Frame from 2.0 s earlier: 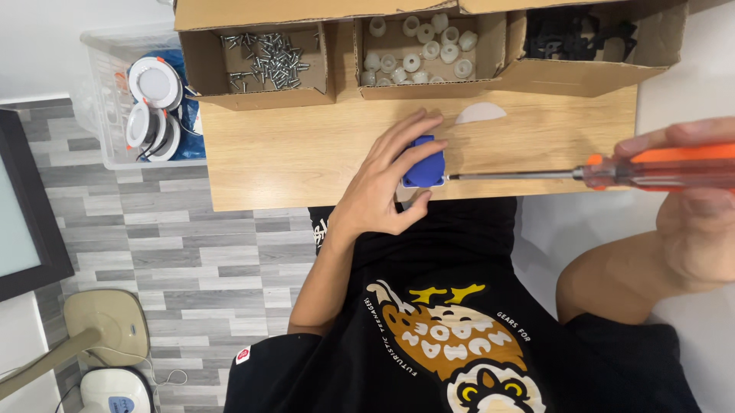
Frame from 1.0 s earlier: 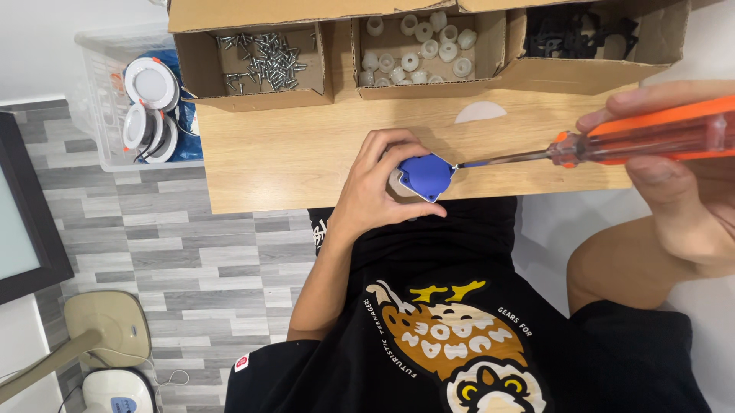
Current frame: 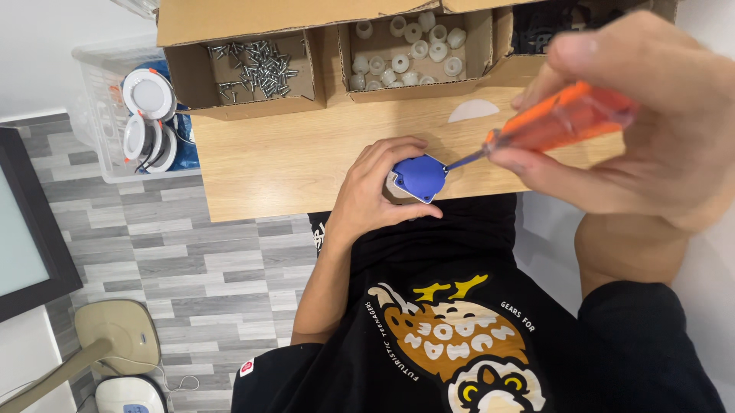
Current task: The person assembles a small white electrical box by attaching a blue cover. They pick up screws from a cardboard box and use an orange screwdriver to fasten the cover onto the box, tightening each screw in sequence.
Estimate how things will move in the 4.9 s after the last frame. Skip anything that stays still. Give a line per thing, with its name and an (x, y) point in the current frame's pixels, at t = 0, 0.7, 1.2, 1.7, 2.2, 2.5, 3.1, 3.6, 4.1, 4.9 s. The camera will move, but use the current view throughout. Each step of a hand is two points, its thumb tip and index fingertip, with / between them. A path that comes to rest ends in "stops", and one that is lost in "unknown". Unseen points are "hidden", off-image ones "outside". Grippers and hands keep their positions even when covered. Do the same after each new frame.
orange-handled screwdriver: (540, 128) (546, 155) (519, 156) (520, 183) (528, 169) (518, 176) (516, 183) (519, 177) (523, 196) (564, 212)
small silver screw: (444, 169) (451, 168) (454, 170) (459, 168) (459, 169) (465, 169) (460, 169) (466, 166) (459, 169) hidden
right hand: (498, 152)/(547, 42) (561, 150)/(553, 109) (459, 175)/(506, 104) (550, 179)/(505, 159) (463, 183)/(494, 131) (472, 201)/(489, 136) (503, 209)/(505, 161) (524, 201)/(493, 132) (483, 192)/(499, 176) (590, 181)/(505, 181)

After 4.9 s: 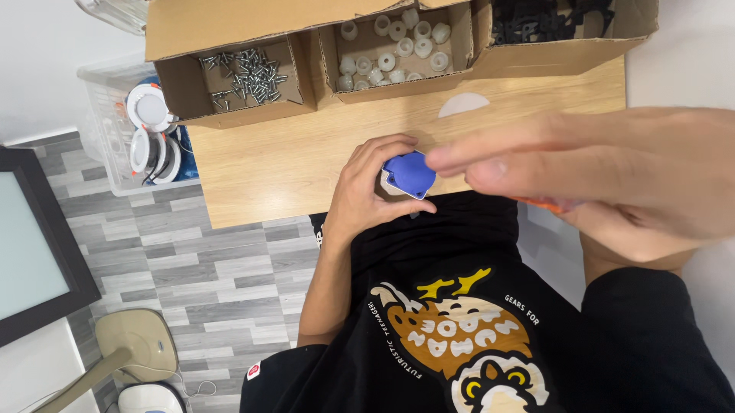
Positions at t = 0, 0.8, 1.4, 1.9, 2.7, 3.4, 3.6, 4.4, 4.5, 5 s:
small white electrical box with blue cover: (410, 173) (411, 174) (411, 174) (411, 175) (412, 174) (417, 174) (420, 172) (415, 160) stops
orange-handled screwdriver: (540, 203) (525, 173) (511, 143) (480, 173) (480, 161) (459, 84) (347, 74) (299, 55) (302, 57) (497, 109)
small silver screw: hidden hidden (437, 166) (437, 166) (435, 165) (436, 164) (438, 164) (434, 151) (434, 149) (431, 141)
small silver screw: hidden hidden hidden hidden hidden hidden hidden (215, 71) (194, 75) (296, 89)
left hand: (437, 214)/(414, 149) (437, 216)/(413, 150) (437, 215)/(414, 150) (437, 216)/(414, 151) (441, 211)/(411, 151) (434, 218)/(406, 154) (432, 215)/(406, 150) (407, 184)/(393, 141) (413, 187)/(394, 142) (376, 193)/(355, 147)
right hand: (569, 170)/(474, 175) (437, 233)/(446, 175) (474, 179)/(459, 169) (453, 205)/(455, 138) (431, 171)/(478, 107) (515, 95)/(498, 63) (379, 84)/(401, 47) (312, 61)/(307, 25) (332, 66)/(344, 28) (574, 130)/(623, 87)

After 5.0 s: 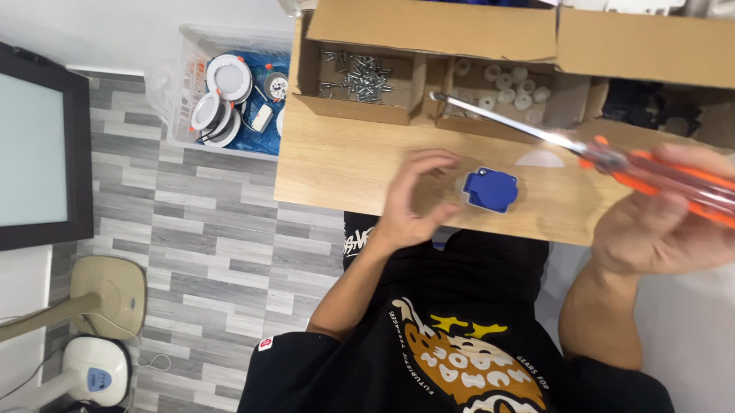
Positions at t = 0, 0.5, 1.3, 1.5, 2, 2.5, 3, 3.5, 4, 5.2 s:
small white electrical box with blue cover: (490, 189) (490, 189) (490, 189) (490, 189) (490, 189) (490, 189) (488, 193) (486, 201) stops
orange-handled screwdriver: (614, 163) (630, 237) (628, 244) (622, 243) (617, 240) (640, 257) (675, 228) (672, 206) (676, 195) (636, 218)
small silver screw: (433, 96) (456, 174) (458, 196) (457, 198) (458, 200) (474, 247) (515, 212) (522, 207) (533, 200) (524, 204)
left hand: (460, 206)/(453, 161) (466, 184)/(454, 157) (456, 198)/(453, 195) (461, 199)/(459, 198) (461, 200)/(461, 201) (488, 262)/(490, 229) (478, 215)/(508, 180) (492, 221)/(508, 180) (498, 227)/(509, 180) (502, 230)/(509, 181)
right hand: (683, 197)/outside (694, 267)/outside (703, 277)/outside (698, 273)/outside (690, 267)/(730, 245) outside/(687, 234) outside/(703, 209) (709, 210)/(681, 208) (687, 211)/outside (674, 217)/(605, 186)

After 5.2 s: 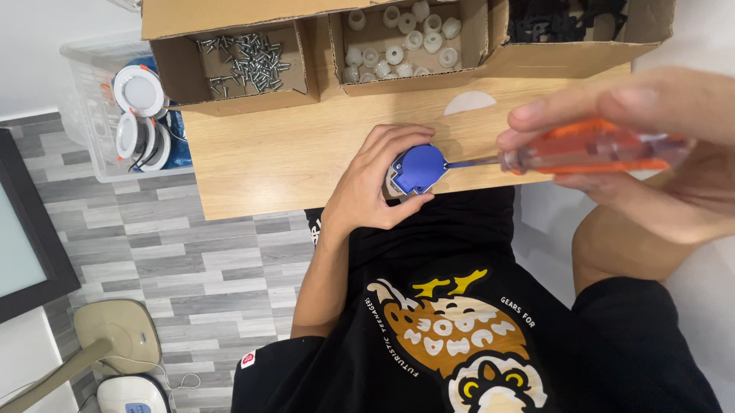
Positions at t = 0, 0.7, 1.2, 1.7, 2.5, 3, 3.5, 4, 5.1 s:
orange-handled screwdriver: (563, 153) (549, 156) (556, 156) (547, 165) (541, 162) (541, 159) (548, 187) (524, 180) (520, 205)
right hand: (601, 143)/(525, 124) (468, 191)/(581, 97) (554, 168)/(588, 100) (456, 195)/(553, 99) (515, 179)/(548, 120) (549, 213)/(535, 116) (572, 199)/(550, 144) (474, 205)/(526, 144) (482, 192)/(486, 173)

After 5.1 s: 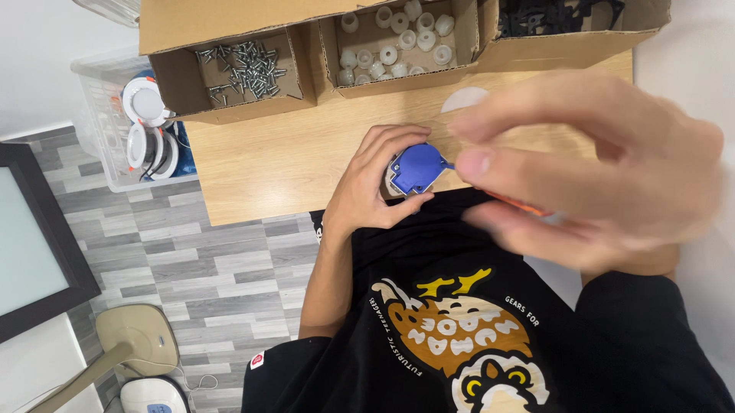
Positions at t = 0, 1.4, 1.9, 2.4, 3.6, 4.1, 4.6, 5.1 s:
orange-handled screwdriver: (508, 200) (565, 109) (293, 64) (290, 55) (558, 143) (551, 157) (546, 156) (545, 176)
small silver screw: hidden hidden hidden (201, 70) (360, 151) (360, 165) (362, 174) (375, 203)
left hand: (436, 195)/(426, 141) (425, 196)/(411, 135) (429, 194)/(411, 134) (429, 193)/(408, 133) (371, 161)/(359, 142) (363, 167)/(357, 162) (364, 176)/(361, 177) (380, 205)/(376, 205)
right hand: (470, 189)/(472, 169) (631, 112)/(581, 116) (312, 84)/(318, 44) (308, 72)/(315, 29) (676, 163)/(708, 109) (656, 174)/(684, 130) (659, 166)/(682, 118) (631, 178)/(676, 134)

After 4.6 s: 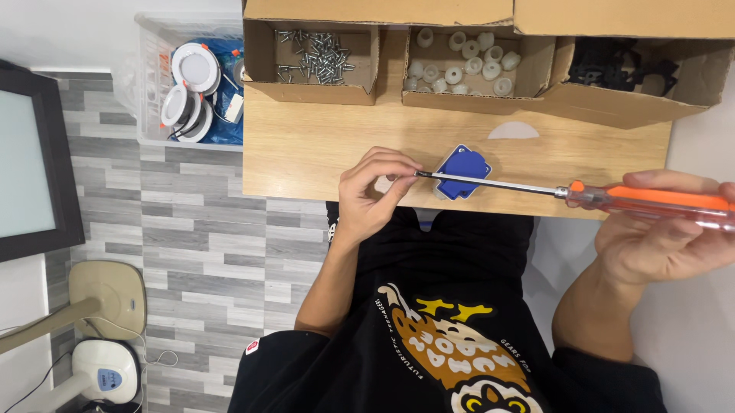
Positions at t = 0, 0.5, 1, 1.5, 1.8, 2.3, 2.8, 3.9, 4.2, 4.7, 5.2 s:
small white electrical box with blue cover: (463, 172) (463, 172) (463, 172) (459, 179) stops
orange-handled screwdriver: (591, 195) (590, 211) (603, 231) (644, 212) (638, 195) (600, 192) (591, 173) (580, 200) (598, 188) (584, 195) (586, 211)
small silver screw: (416, 172) (422, 203) (466, 245) (495, 202) (491, 188) (483, 188) (489, 187) (496, 187) (512, 182) (501, 184) (497, 184)
left hand: (417, 175)/(416, 174) (422, 207)/(420, 205) (461, 213)/(471, 171) (476, 207)/(482, 161) (481, 217)/(474, 160) stops
right hand: (701, 223)/(730, 185) (672, 230)/(732, 194) (650, 245)/(712, 205) outside/(690, 167) (726, 223)/(667, 147) (623, 215)/(592, 146) (536, 182)/(646, 107) (496, 189)/(607, 154) (602, 204)/(655, 137) (535, 196)/(594, 152) (618, 224)/(596, 215)

